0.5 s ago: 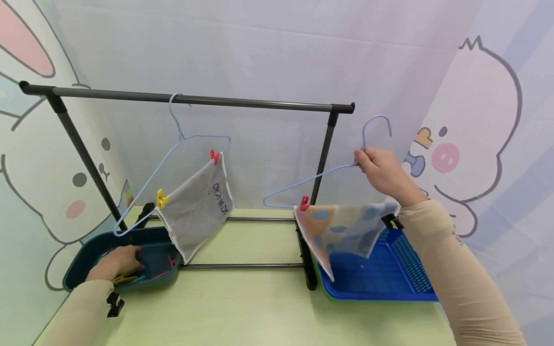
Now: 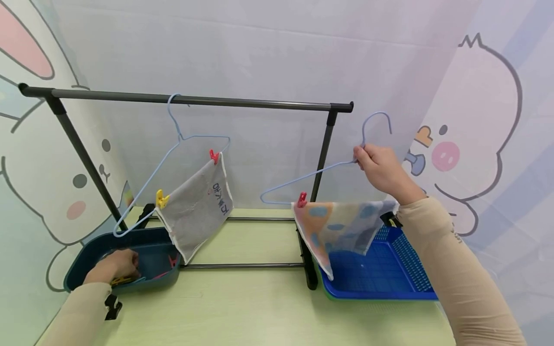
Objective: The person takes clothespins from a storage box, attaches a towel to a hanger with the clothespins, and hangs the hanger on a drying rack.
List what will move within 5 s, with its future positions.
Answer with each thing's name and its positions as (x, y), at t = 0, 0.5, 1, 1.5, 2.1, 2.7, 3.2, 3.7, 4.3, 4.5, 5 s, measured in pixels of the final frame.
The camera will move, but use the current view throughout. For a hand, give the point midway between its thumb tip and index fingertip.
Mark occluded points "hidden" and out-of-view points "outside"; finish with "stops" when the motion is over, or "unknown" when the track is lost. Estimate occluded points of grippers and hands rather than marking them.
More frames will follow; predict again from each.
light blue wire hanger: (351, 171) (351, 168) (347, 165) (341, 163) (340, 162) (339, 162) (336, 162) (332, 163) (322, 170) (317, 173) (309, 172)
pastel polka-dot towel: (338, 230) (337, 228) (333, 227) (327, 226) (322, 226) (320, 225) (317, 226) (313, 228) (304, 231) (301, 233) (295, 233)
yellow clothespin: (122, 280) (122, 280) (129, 269) (136, 258) (147, 269) (172, 279) (195, 273) (213, 262) (236, 252) (244, 248) (255, 240)
red clothespin: (302, 200) (300, 198) (296, 196) (290, 195) (287, 193) (285, 192) (283, 191) (278, 191) (269, 194) (265, 196) (258, 197)
left hand: (131, 275) (130, 276) (129, 267) (136, 254) (154, 261) (177, 274) (196, 272) (213, 261) (237, 252) (245, 248) (258, 239)
right hand: (359, 155) (358, 153) (353, 149) (347, 147) (346, 145) (345, 145) (343, 146) (338, 147) (326, 157) (321, 160) (313, 159)

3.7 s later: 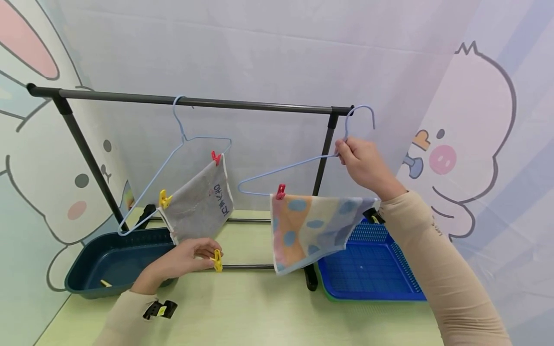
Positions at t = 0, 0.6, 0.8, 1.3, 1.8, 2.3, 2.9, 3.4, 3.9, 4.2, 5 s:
light blue wire hanger: (334, 164) (324, 172) (319, 174) (312, 173) (307, 175) (303, 176) (297, 182) (291, 184) (287, 186) (285, 186) (281, 188)
pastel polka-dot towel: (315, 228) (306, 231) (303, 233) (297, 233) (294, 236) (293, 238) (287, 241) (283, 247) (282, 248) stops
yellow clothespin: (218, 260) (241, 251) (248, 248) (261, 240) (276, 231) (288, 223) (294, 217) (301, 218) (306, 219) (308, 221) (313, 223)
red clothespin: (281, 191) (272, 195) (268, 197) (261, 197) (256, 197) (251, 198) (246, 202) (240, 205) (237, 208) (234, 209) (233, 211)
left hand: (216, 260) (239, 252) (248, 248) (261, 239) (275, 229) (289, 222) (295, 215) (303, 215) (307, 216) (311, 217) (318, 220)
right hand: (340, 149) (328, 159) (323, 161) (315, 161) (310, 161) (306, 163) (300, 170) (294, 173) (289, 175) (287, 175) (283, 176)

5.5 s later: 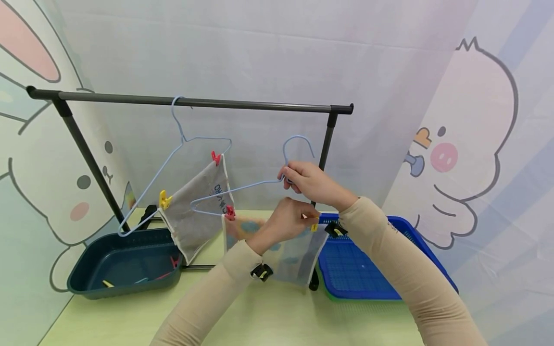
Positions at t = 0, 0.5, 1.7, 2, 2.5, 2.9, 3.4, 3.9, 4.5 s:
red clothespin: (230, 212) (230, 214) (233, 215) (235, 213) (239, 211) (240, 214) (241, 217) stops
left hand: (320, 221) (323, 226) (323, 224) (314, 221) (298, 213) (288, 204) (273, 190) (263, 196) (259, 195)
right hand: (281, 176) (282, 176) (282, 178) (283, 178) (287, 177) (289, 178) (291, 178) (290, 180) (293, 182)

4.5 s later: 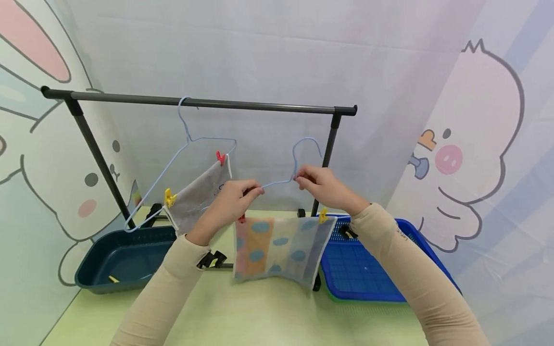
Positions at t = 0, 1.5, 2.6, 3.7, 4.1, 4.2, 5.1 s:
light blue wire hanger: (289, 185) (268, 163) (255, 148) (270, 141) (273, 143) (274, 144) (279, 151)
pastel polka-dot towel: (281, 249) (259, 232) (255, 220) (266, 205) (268, 201) (269, 201) (276, 206)
yellow clothespin: (323, 216) (301, 194) (294, 179) (296, 162) (297, 159) (296, 159) (302, 166)
red clothespin: (241, 219) (221, 208) (210, 197) (235, 188) (241, 188) (242, 188) (249, 195)
left hand: (262, 195) (237, 169) (222, 156) (245, 152) (251, 152) (252, 152) (260, 160)
right hand: (296, 182) (281, 161) (272, 142) (283, 133) (284, 132) (285, 132) (291, 140)

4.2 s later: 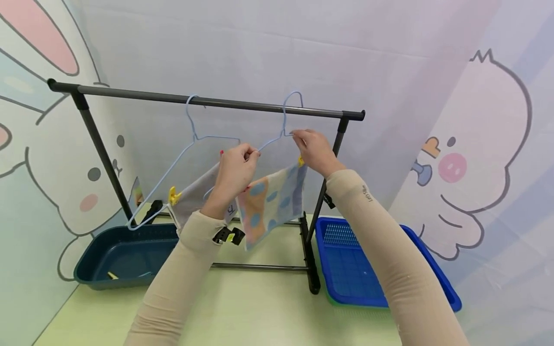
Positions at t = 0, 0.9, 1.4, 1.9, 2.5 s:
light blue wire hanger: (280, 145) (283, 152) stops
pastel polka-dot towel: (273, 202) (279, 207) stops
yellow clothespin: (301, 161) (307, 168) (309, 176) (307, 173) (306, 171)
red clothespin: (246, 188) (253, 195) stops
left hand: (258, 153) (266, 162) (269, 167) (267, 171) unknown
right hand: (291, 134) (297, 142) (300, 148) (300, 148) unknown

